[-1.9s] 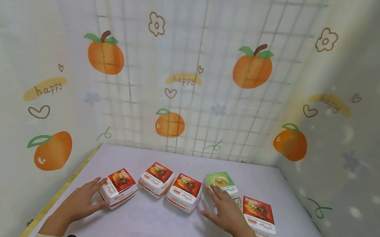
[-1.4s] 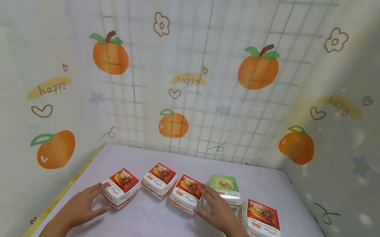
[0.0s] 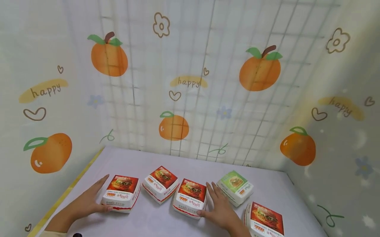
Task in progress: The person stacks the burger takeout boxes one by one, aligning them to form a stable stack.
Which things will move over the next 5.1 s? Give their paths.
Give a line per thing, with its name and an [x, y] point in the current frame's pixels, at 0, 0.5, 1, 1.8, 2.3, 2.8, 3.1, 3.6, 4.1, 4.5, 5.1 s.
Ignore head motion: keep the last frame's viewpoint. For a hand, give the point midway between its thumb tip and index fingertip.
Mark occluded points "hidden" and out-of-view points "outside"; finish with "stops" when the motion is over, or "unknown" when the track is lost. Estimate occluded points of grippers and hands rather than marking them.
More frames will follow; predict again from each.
red and white burger box: [122, 193] [122, 193] [122, 193] [122, 192] [122, 192] [122, 190] [122, 189] [121, 187] [124, 181] [129, 178] [138, 176]
left hand: [127, 188] [133, 187] [133, 187] [134, 183] [132, 185] [131, 185] [131, 184] [130, 181] [133, 176] [136, 173] [146, 171]
right hand: [212, 192] [209, 196] [212, 198] [212, 200] [214, 199] stops

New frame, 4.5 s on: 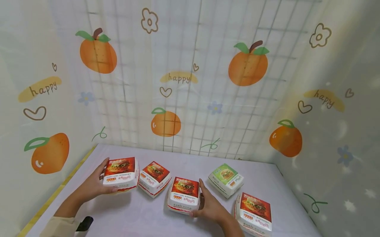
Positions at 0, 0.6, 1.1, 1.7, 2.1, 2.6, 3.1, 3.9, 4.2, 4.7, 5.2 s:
red and white burger box: [121, 174] [131, 172] [144, 173] [151, 175] [156, 174] [162, 176] [168, 177] [176, 178] [178, 179] [180, 180] [181, 181]
left hand: [129, 169] [139, 166] [152, 167] [159, 168] [164, 167] [170, 169] [175, 170] [183, 171] [185, 172] [187, 173] [187, 175]

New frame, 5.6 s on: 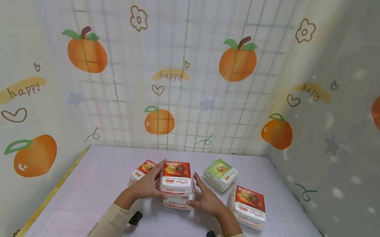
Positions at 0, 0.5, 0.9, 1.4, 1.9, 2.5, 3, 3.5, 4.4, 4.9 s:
left hand: [181, 174] [183, 175] [185, 175] [182, 177] [181, 182] [179, 179] [180, 179] [179, 177] stops

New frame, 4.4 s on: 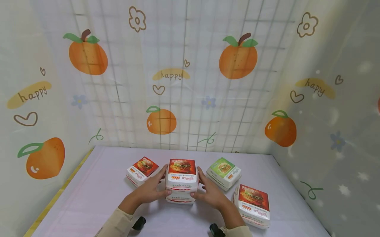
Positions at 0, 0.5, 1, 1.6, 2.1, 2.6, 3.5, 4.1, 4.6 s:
left hand: [183, 174] [181, 174] [168, 174] [148, 164] [146, 169] [145, 174] [155, 164] [154, 168] [154, 169]

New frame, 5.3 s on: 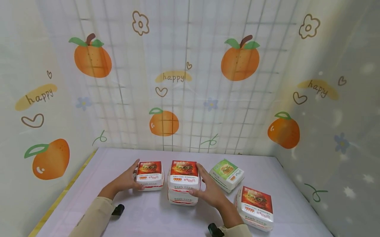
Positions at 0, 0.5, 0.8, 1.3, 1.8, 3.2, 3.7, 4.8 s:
red and white burger box: [150, 175] [149, 173] [149, 168] [147, 155] [155, 151] [179, 157] [183, 159] [186, 162]
left hand: [157, 170] [157, 168] [156, 164] [155, 154] [161, 150] [183, 153] [188, 154] [190, 157]
right hand: [204, 173] [204, 173] [204, 173] [205, 172] [204, 172] [206, 169] [209, 167] [211, 167]

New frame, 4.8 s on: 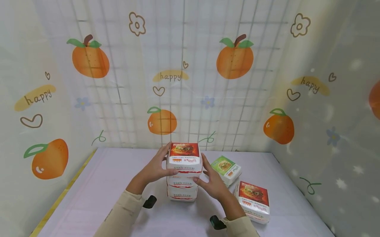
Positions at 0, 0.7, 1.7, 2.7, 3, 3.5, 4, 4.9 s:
right hand: [209, 163] [208, 163] [207, 164] [207, 164] [208, 164] [211, 167] [219, 167] [242, 179]

